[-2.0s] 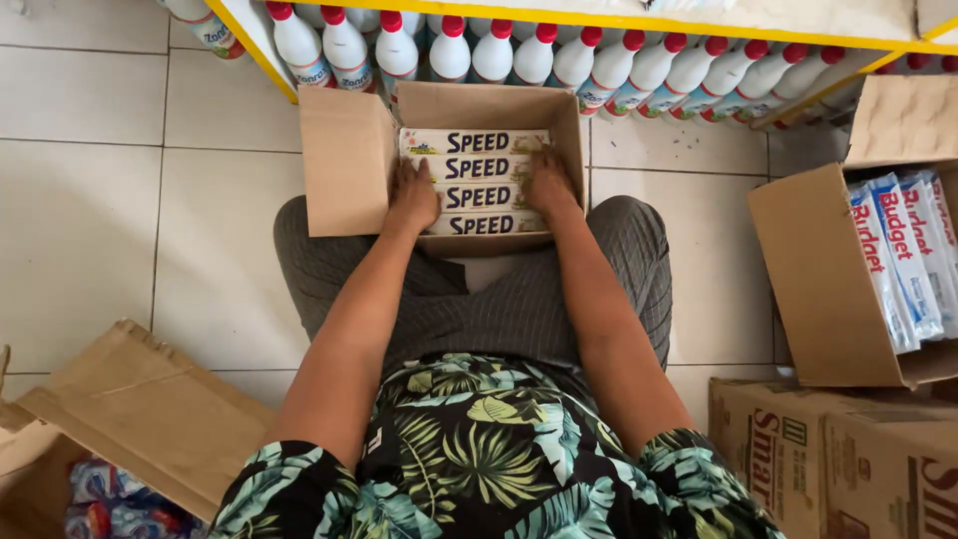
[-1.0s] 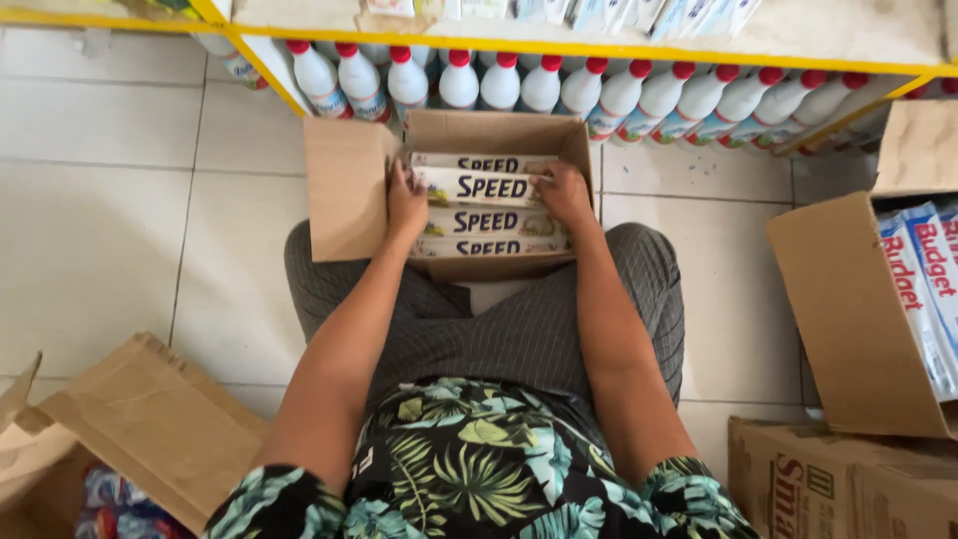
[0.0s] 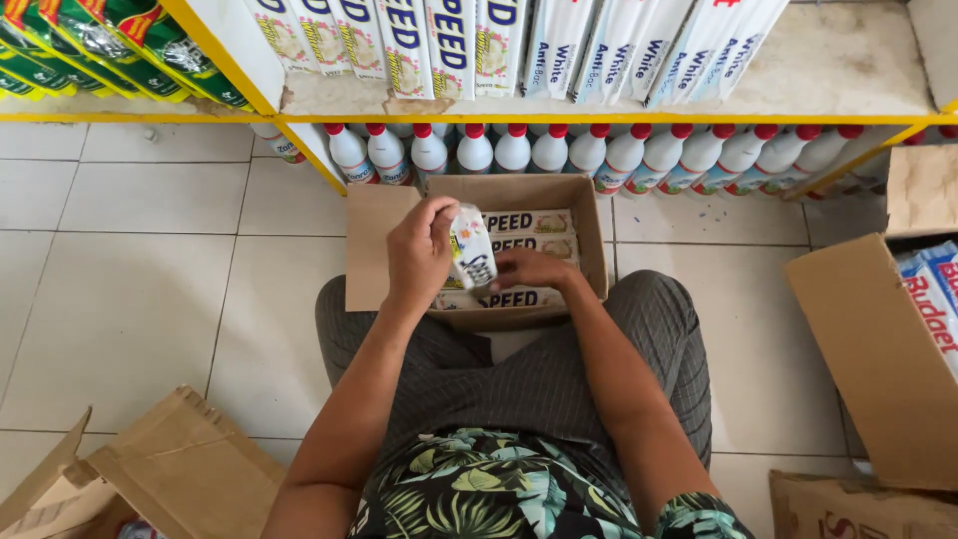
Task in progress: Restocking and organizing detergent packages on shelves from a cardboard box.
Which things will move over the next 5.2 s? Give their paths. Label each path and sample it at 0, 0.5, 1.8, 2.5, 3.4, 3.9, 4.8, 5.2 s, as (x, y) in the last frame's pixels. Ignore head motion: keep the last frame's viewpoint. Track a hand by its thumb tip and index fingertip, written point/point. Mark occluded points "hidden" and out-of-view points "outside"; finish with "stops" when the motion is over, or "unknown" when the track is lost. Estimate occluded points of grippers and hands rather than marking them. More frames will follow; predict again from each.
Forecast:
white SPEED detergent bar pack: (473, 252) (480, 259) (380, 199) (195, 44) outside outside hidden hidden
left hand: (449, 205)/(447, 203) (468, 217)/(462, 213) (367, 150)/(369, 138) (360, 179)/(354, 160) (333, 76)/(323, 60) (336, 69)/(325, 58) (483, 271)/(488, 257) (483, 278)/(470, 244)
right hand: (493, 284)/(483, 271) (491, 241)/(495, 249) (460, 279)/(452, 272) (376, 188)/(371, 183) (366, 115)/(372, 80) (366, 123)/(378, 75) (538, 242)/(537, 238) (552, 263)/(554, 252)

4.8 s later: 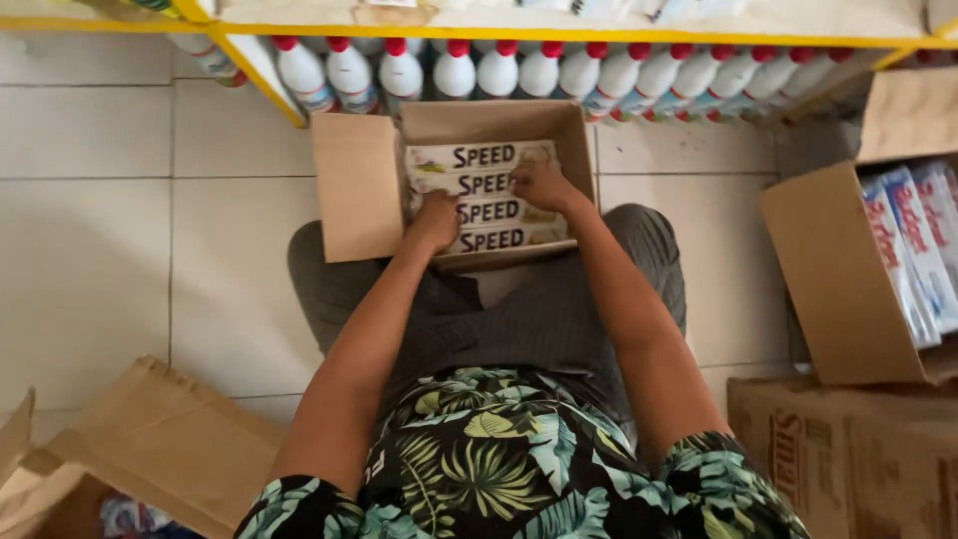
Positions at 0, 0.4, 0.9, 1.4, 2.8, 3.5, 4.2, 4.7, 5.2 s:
white SPEED detergent bar pack: (486, 211) (480, 209) (473, 205) (468, 176) (479, 184) (371, 132) outside outside outside
left hand: (453, 220)/(456, 204) (453, 228)/(436, 190) (429, 214)/(426, 199) (428, 143)/(424, 136) (473, 181)/(469, 150) (322, 80)/(311, 56) outside outside outside
right hand: (513, 187)/(511, 181) (526, 207)/(528, 195) (529, 206)/(526, 192) (513, 207)/(514, 195) (488, 192)/(483, 173) (439, 222)/(436, 220) (303, 58)/(314, 61) (251, 24)/(254, 22) outside

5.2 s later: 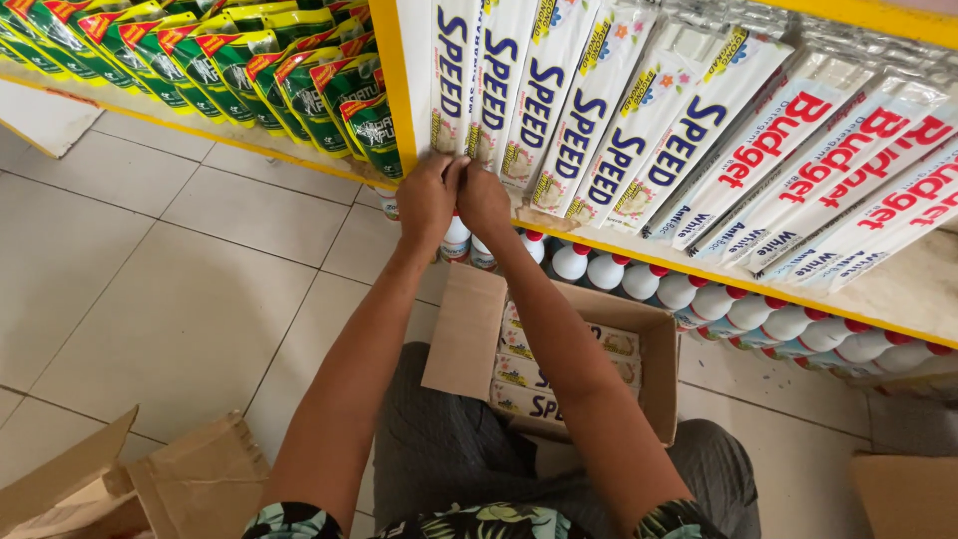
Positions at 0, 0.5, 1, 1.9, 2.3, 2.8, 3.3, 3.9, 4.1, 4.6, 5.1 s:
white SPEED detergent bar pack: (497, 81) (497, 81) (495, 72) (534, 176) stops
white SPEED detergent bar pack: (452, 67) (441, 65) (450, 59) (449, 65) (486, 160) stops
white SPEED detergent bar pack: (551, 382) (551, 382) (551, 382) (551, 382) (551, 382) (551, 382) (580, 394) (579, 396) (591, 370) (592, 354) (602, 374)
left hand: (462, 159)/(454, 163) (456, 156)/(450, 167) (467, 156)/(459, 162) (488, 177)/(459, 168) (483, 189)/(468, 181) (539, 403)/(535, 375) (539, 404)/(523, 393) (530, 396)/(530, 380) (548, 353)/(541, 335) (534, 286)/(531, 294) (639, 337)/(628, 329)
right hand: (459, 171)/(468, 176) (468, 164)/(466, 162) outside (502, 199)/(492, 179) (533, 360)/(531, 343) (592, 409)/(613, 392) (605, 429)/(617, 417) (615, 419)/(619, 400) (622, 390)/(626, 380) (622, 373)/(623, 371) (581, 390)/(576, 376)

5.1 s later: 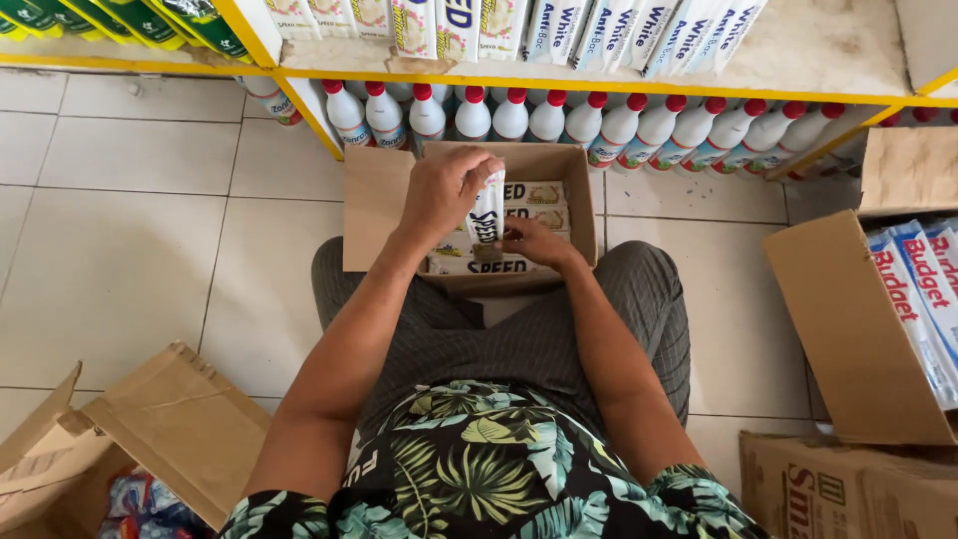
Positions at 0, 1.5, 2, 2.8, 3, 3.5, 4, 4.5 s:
white SPEED detergent bar pack: (485, 214) (445, 156) outside outside outside outside hidden hidden
white SPEED detergent bar pack: (521, 219) (521, 219) (521, 219) (521, 219) (521, 219) (521, 219) (521, 219) (500, 197)
left hand: (497, 162)/(490, 158) (418, 128)/(420, 118) outside (314, 70)/(294, 16) (316, 91)/(293, 26) (381, 132)/(354, 87) (468, 224)/(467, 208) (456, 226)/(441, 203)
right hand: (496, 247)/(490, 236) (474, 218)/(472, 215) (372, 89)/(388, 103) (315, 31)/(319, 34) (309, 29)/(322, 39) (346, 53)/(335, 26) (533, 217)/(536, 200) (546, 220)/(554, 204)

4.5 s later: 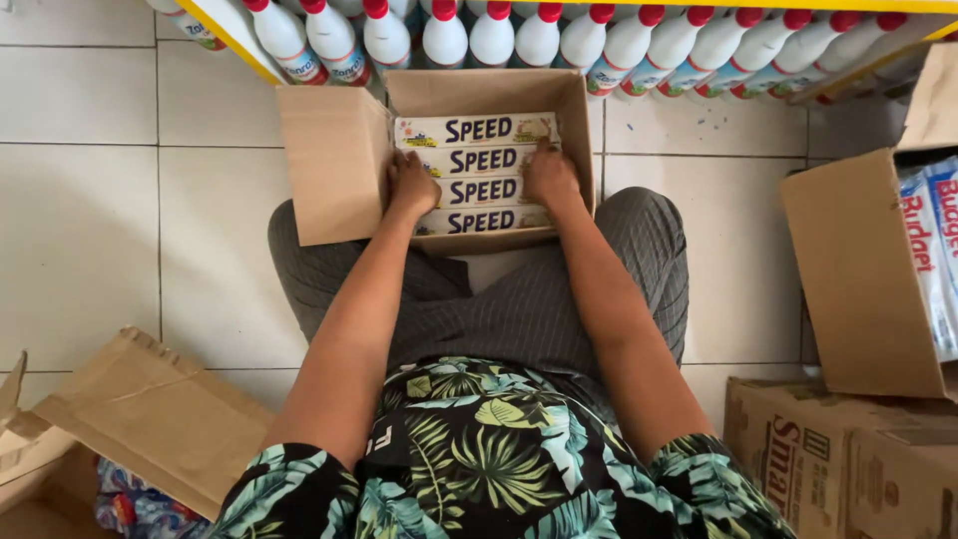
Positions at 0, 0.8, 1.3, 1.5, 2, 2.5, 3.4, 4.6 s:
white SPEED detergent bar pack: (481, 160) (478, 164) (480, 150) (480, 144) (487, 168) (468, 187) (458, 193) outside
left hand: (429, 179)/(409, 151) (424, 167)/(392, 142) (431, 152)/(407, 122) (426, 138)/(409, 122) (487, 129)/(496, 113) (473, 170)/(461, 150) (436, 173)/(438, 156) outside
right hand: (532, 171)/(542, 151) (522, 175)/(528, 148) (528, 157)/(522, 131) (526, 155)/(520, 128) (484, 193)/(473, 165) (485, 174)/(483, 169) (470, 192)/(464, 174) outside

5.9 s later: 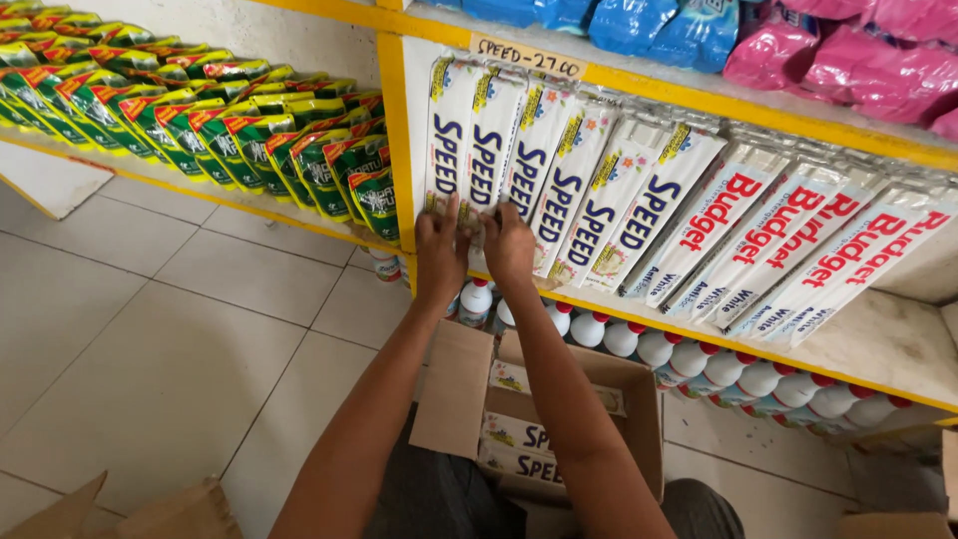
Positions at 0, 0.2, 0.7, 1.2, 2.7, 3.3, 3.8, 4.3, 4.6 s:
white SPEED detergent bar pack: (545, 439) (545, 439) (545, 439) (543, 439) (531, 416) (548, 418) (546, 432) (556, 429) (553, 419)
left hand: (464, 233)/(453, 193) (471, 249)/(451, 201) (508, 378)/(504, 354) (510, 453)/(506, 421) (491, 362)/(489, 364) (576, 383)/(573, 380) (563, 378)/(558, 376) (566, 426)/(566, 403) (554, 411)/(553, 394)
right hand: (485, 213)/(495, 213) (486, 211)/(497, 213) (510, 350)/(510, 343) (569, 466)/(565, 437) (569, 449)/(563, 441) (541, 445)/(536, 427) (565, 425)/(571, 401) (577, 417)/(575, 409) (558, 425)/(559, 407)

